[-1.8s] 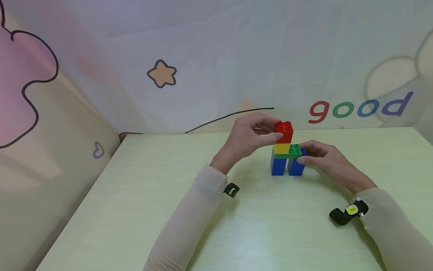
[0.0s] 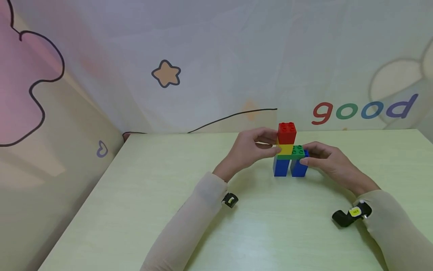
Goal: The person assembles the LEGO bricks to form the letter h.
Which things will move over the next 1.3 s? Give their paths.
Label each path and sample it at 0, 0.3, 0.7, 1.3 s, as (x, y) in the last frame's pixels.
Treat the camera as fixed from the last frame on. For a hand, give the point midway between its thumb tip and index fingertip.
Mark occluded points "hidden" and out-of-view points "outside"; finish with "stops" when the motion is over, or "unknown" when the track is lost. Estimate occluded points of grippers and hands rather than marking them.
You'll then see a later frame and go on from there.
left hand: (278, 141) (276, 148) (276, 152) (276, 153)

